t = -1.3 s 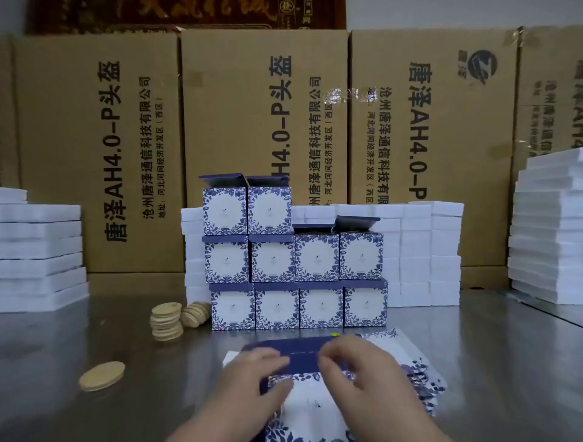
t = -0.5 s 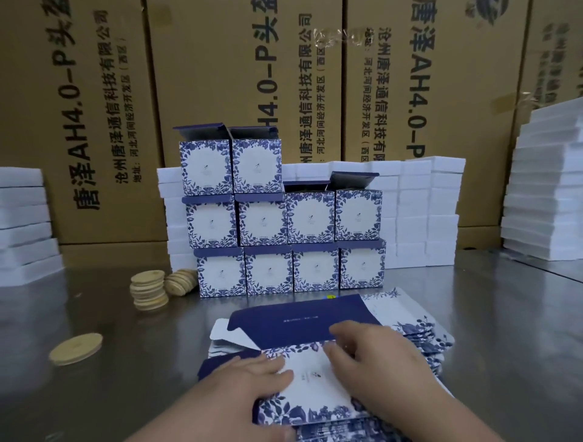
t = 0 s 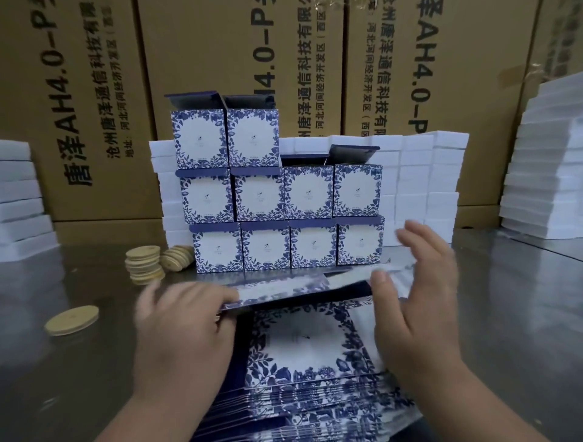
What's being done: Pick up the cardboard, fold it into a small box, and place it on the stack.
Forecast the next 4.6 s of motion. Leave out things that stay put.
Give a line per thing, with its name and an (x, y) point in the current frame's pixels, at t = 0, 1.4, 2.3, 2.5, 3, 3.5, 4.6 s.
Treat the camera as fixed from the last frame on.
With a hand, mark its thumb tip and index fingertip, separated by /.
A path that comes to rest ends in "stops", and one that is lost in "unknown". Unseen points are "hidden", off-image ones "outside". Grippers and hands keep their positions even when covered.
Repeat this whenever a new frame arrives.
blue and white floral cardboard box: (291, 287) (219, 180) (294, 275) (291, 272) (297, 267) (297, 263) (307, 270)
left hand: (225, 323)/(236, 307) (178, 271)/(178, 277) (204, 270)/(223, 264) (205, 276)/(235, 284) (227, 271)/(239, 251) (231, 288)/(224, 297) (259, 306)/(282, 295)
right hand: (379, 265)/(390, 227) (360, 274)/(375, 247) (383, 256)/(375, 250) (386, 249)/(368, 244) (366, 262)/(346, 242) (338, 301)/(364, 228) (363, 278)/(375, 289)

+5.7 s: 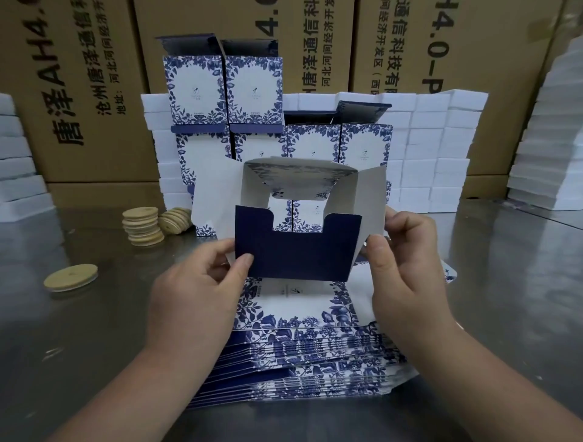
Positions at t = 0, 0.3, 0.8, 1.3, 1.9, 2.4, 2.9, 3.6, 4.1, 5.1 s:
blue and white floral cardboard box: (301, 223) (300, 228) (291, 238) (305, 245) (304, 248) (310, 249) (296, 246) (300, 252) (301, 251) (296, 255)
left hand: (250, 254)/(250, 236) (250, 258)/(237, 273) (256, 254)/(255, 252) (272, 269)/(263, 266) (283, 275)/(272, 240) (287, 295)/(271, 207) (268, 242)/(228, 195) (273, 267)/(246, 201) (264, 267)/(272, 239) (285, 269)/(240, 200)
right hand: (369, 238)/(375, 227) (368, 237)/(369, 229) (372, 254)/(366, 211) (374, 232)/(361, 179) (359, 246)/(353, 219) (357, 243)/(340, 199) (339, 252)/(352, 183) (325, 250)/(354, 185) (332, 250)/(356, 184) (306, 264)/(341, 200)

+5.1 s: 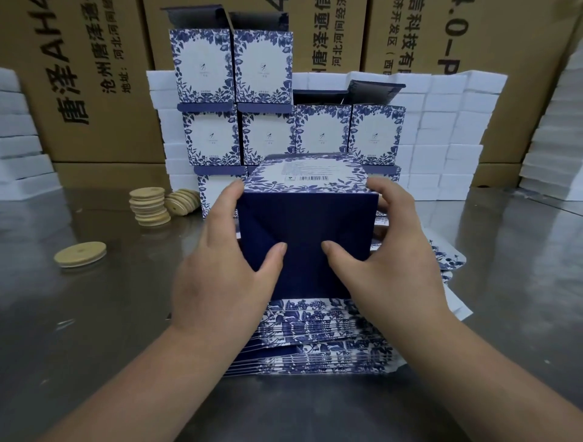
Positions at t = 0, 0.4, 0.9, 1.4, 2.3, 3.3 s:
left hand: (295, 247)/(251, 174) (291, 245)/(248, 179) (289, 242)/(246, 183) (289, 238)/(248, 188) (290, 234)/(248, 192) (290, 232)/(249, 192)
right hand: (316, 243)/(355, 177) (319, 237)/(361, 180) (315, 232)/(355, 183) (317, 230)/(356, 184) (317, 224)/(366, 193) (319, 222)/(359, 186)

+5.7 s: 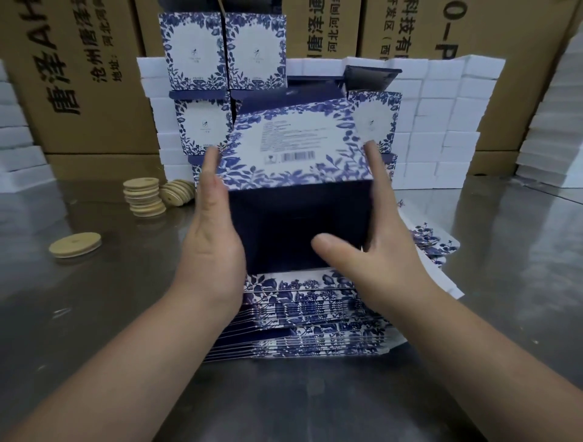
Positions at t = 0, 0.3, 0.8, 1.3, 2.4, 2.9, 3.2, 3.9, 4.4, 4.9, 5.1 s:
blue and white floral cardboard box: (296, 187) (323, 203) (303, 191) (308, 192) (306, 223) (311, 225) (310, 224) (284, 188) (310, 194) (304, 205) (295, 205)
left hand: (216, 171)/(239, 151) (287, 222)/(255, 142) (240, 195)/(252, 157) (254, 196)/(247, 156) (273, 215)/(255, 209) (294, 216)/(272, 191) (297, 220)/(273, 189) (230, 175)/(201, 176) (272, 217)/(265, 184) (257, 195)/(247, 169) (249, 195)/(249, 178)
right hand: (316, 236)/(371, 131) (368, 180)/(387, 134) (357, 189)/(364, 139) (368, 189)/(368, 141) (325, 214)/(344, 179) (318, 216)/(362, 152) (314, 220)/(361, 151) (340, 203)/(369, 150) (331, 210)/(330, 190) (339, 201)/(341, 163) (334, 202)/(341, 158)

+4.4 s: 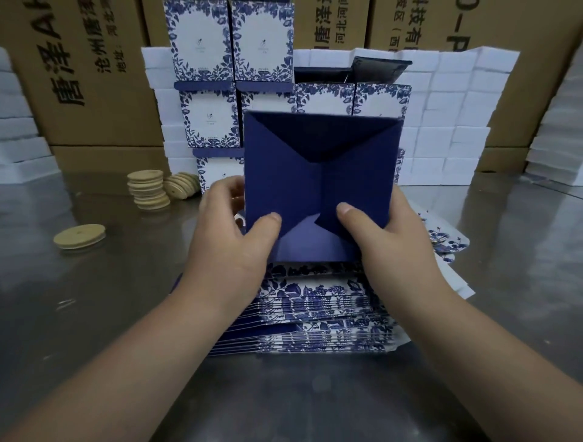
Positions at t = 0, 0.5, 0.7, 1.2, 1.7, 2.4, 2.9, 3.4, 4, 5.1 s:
blue and white floral cardboard box: (319, 187) (312, 198) (303, 197) (329, 196) (328, 184) (314, 212) (318, 214) (328, 216) (333, 216) (312, 133)
left hand: (280, 209)/(272, 176) (265, 186)/(254, 160) (257, 186)/(256, 170) (291, 204)/(296, 185) (279, 210)/(263, 165) (299, 219)/(286, 189) (291, 223)/(274, 186) (297, 223)/(278, 177) (298, 223)/(279, 180) (275, 202)/(251, 130)
right hand: (340, 203)/(340, 182) (350, 194)/(350, 155) (344, 195)/(351, 150) (372, 175)/(356, 167) (388, 177)/(433, 147) (346, 208)/(357, 156) (341, 212)/(358, 162) (349, 216)/(349, 185) (351, 222)/(341, 206) (340, 203)/(335, 170)

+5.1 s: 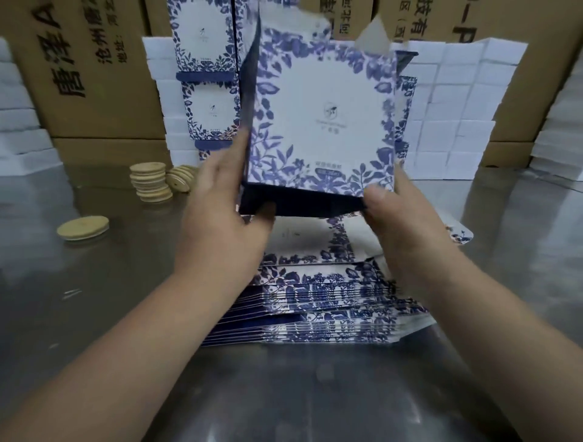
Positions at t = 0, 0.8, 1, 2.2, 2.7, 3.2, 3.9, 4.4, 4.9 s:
blue and white floral cardboard box: (319, 123) hidden hidden hidden hidden (318, 194) (332, 198) (328, 207) (322, 215)

